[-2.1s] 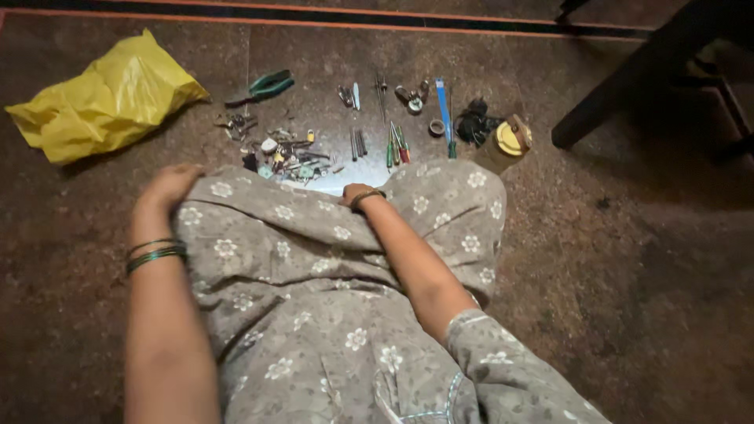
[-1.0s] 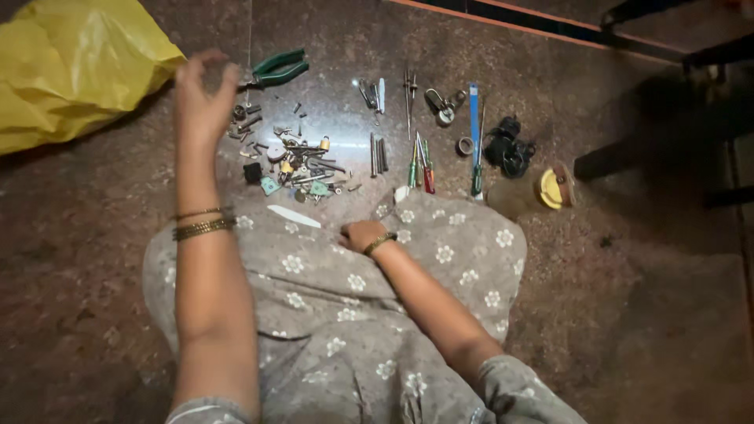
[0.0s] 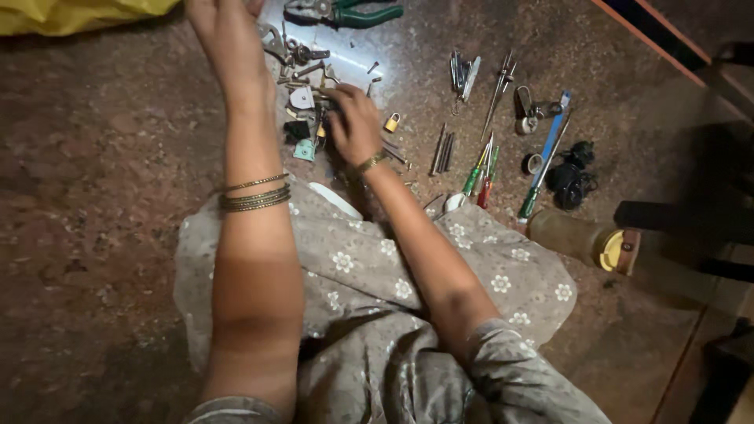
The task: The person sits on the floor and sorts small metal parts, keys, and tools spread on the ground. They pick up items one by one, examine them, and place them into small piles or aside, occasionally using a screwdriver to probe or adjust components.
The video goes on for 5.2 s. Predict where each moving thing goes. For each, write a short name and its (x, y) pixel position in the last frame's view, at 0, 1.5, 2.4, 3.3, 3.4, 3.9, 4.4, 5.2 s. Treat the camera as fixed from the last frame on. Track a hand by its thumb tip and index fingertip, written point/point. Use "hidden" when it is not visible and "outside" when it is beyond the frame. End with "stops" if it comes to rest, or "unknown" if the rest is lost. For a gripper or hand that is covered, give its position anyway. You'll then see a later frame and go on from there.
white plastic plug: (302, 98) (412, 142) (382, 90) (396, 77) (395, 73) (391, 75) (396, 83) (400, 104)
small green tester screwdriver: (476, 171) (476, 171) (476, 171) (476, 171) (476, 171) (486, 171) (558, 143) (609, 117)
right hand: (332, 118)/(325, 92) (424, 157)/(432, 144) (517, 176)/(522, 172) (472, 190)/(480, 189) (466, 191)/(474, 191) (453, 193)/(467, 187) (515, 172)/(522, 159) (484, 167)/(492, 158)

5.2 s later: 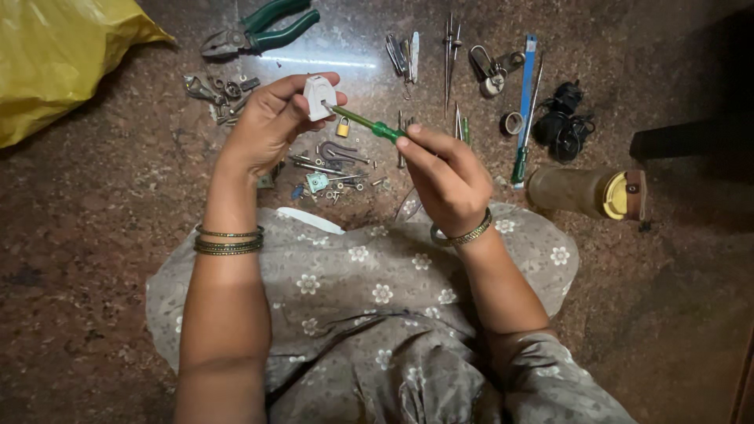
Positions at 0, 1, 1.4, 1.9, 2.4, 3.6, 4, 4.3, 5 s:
white plastic plug: (319, 98) (324, 100) (321, 101) (317, 94) (306, 88) (326, 100) (325, 94) (331, 102) (335, 88)
small green tester screwdriver: (370, 125) (372, 125) (375, 124) (372, 125) (393, 118) (395, 121) (375, 113) (361, 118) (348, 128)
left hand: (303, 99)/(331, 79) (321, 104)/(331, 79) (323, 108)/(328, 79) (316, 103)/(320, 78) (288, 88)/(309, 67) (322, 113)/(332, 91) (315, 96)/(326, 81) (320, 102)/(326, 92) (296, 81)/(333, 85)
right hand: (407, 147)/(404, 138) (381, 140)/(385, 124) (374, 143)/(394, 121) (368, 148)/(387, 131) (415, 122)/(401, 131) (419, 132)/(424, 122) (378, 118)/(385, 110) (361, 125)/(368, 110) (332, 104)/(327, 78)

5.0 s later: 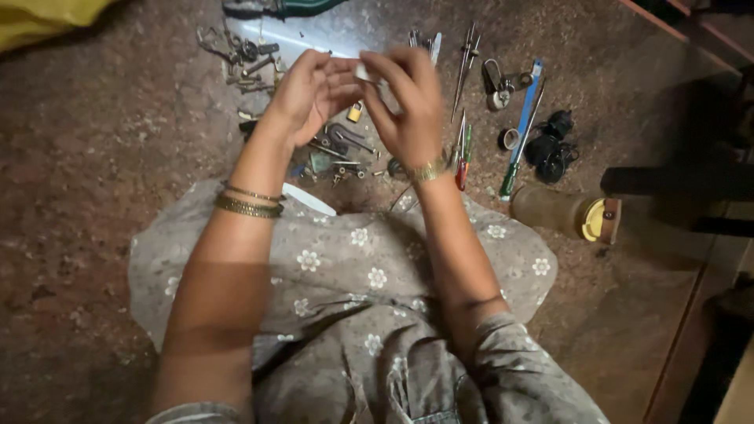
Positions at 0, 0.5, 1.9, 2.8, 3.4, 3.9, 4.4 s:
white plastic plug: (365, 73) (360, 82) (367, 89) (392, 116) (382, 128) (378, 140) (386, 130)
metal plug pin: hidden hidden hidden hidden hidden (387, 130) (413, 122)
left hand: (322, 59)/(356, 71) (333, 57)/(361, 68) (347, 67)/(367, 82) (365, 98)/(371, 91) (368, 124)/(368, 113) (376, 147)/(374, 128) (378, 138)/(385, 112)
right hand: (367, 86)/(370, 59) (372, 84)/(375, 58) (372, 99)/(382, 74) (407, 123)/(412, 94) (386, 138)/(393, 111) (395, 129)/(390, 125) (423, 122)/(419, 117)

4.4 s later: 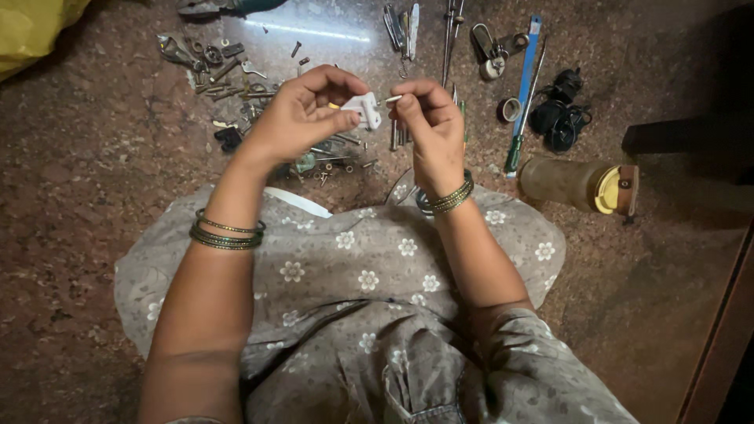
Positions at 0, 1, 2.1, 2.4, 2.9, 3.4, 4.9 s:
white plastic plug: (363, 111) (356, 105) (358, 116) (356, 116) (348, 105) (347, 105) (340, 95)
metal plug pin: (394, 99) (379, 114) (379, 108) (376, 113) (379, 117) (367, 119) (360, 110)
left hand: (356, 121)/(361, 92) (349, 116)/(354, 84) (353, 123)/(361, 97) (350, 123)/(359, 96) (343, 113)/(351, 84) (346, 111)/(355, 86) (339, 95)/(346, 75)
right hand: (404, 98)/(399, 93) (395, 111)/(394, 110) (391, 106)/(393, 101) (389, 116)/(390, 108) (387, 119)/(390, 111) (374, 121)/(381, 113) (363, 111)/(367, 102)

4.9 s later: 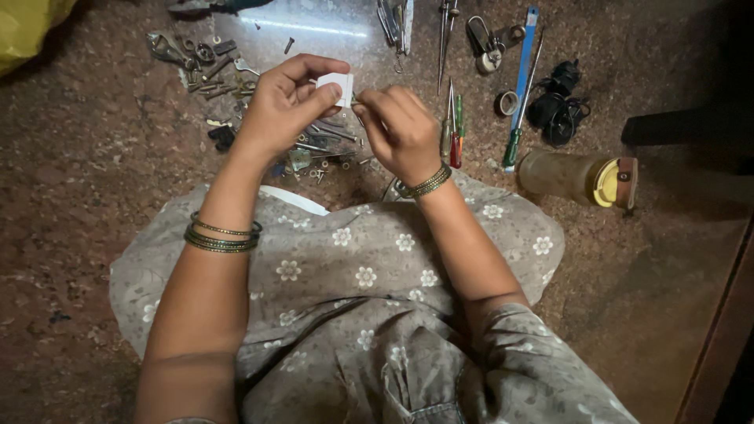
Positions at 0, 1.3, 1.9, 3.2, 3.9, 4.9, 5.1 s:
white plastic plug: (336, 90) (336, 89) (336, 88) (364, 75) (352, 30) stops
left hand: (335, 90)/(341, 69) (343, 101)/(333, 70) (347, 101)/(335, 71) (287, 44)/(276, 17) outside outside outside
right hand: (359, 105)/(363, 96) (365, 107)/(372, 93) (359, 107)/(364, 97) (376, 85)/(381, 76) (345, 68)/(349, 61) (406, 105)/(406, 94) (439, 102)/(441, 94)

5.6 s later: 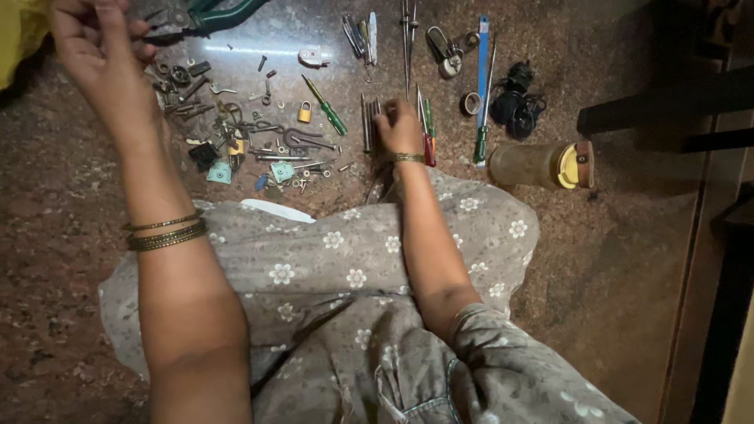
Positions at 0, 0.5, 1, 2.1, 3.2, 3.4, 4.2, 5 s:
short metal pin: (344, 167) (344, 167) (344, 167) (344, 167) hidden hidden (324, 133) (323, 134)
left hand: (102, 0)/(104, 9) outside (142, 9)/(129, 3) (151, 10)/(138, 4) (149, 14)/(140, 13) (187, 25)/(179, 20) (315, 142)/(310, 132) (313, 142)/(309, 133)
right hand: (378, 118)/(392, 104) (363, 124)/(386, 106) (339, 124)/(348, 116) (403, 109)/(406, 109) (342, 157)/(338, 149) (336, 136)/(335, 130) (336, 135)/(341, 129) (328, 145)/(336, 128)

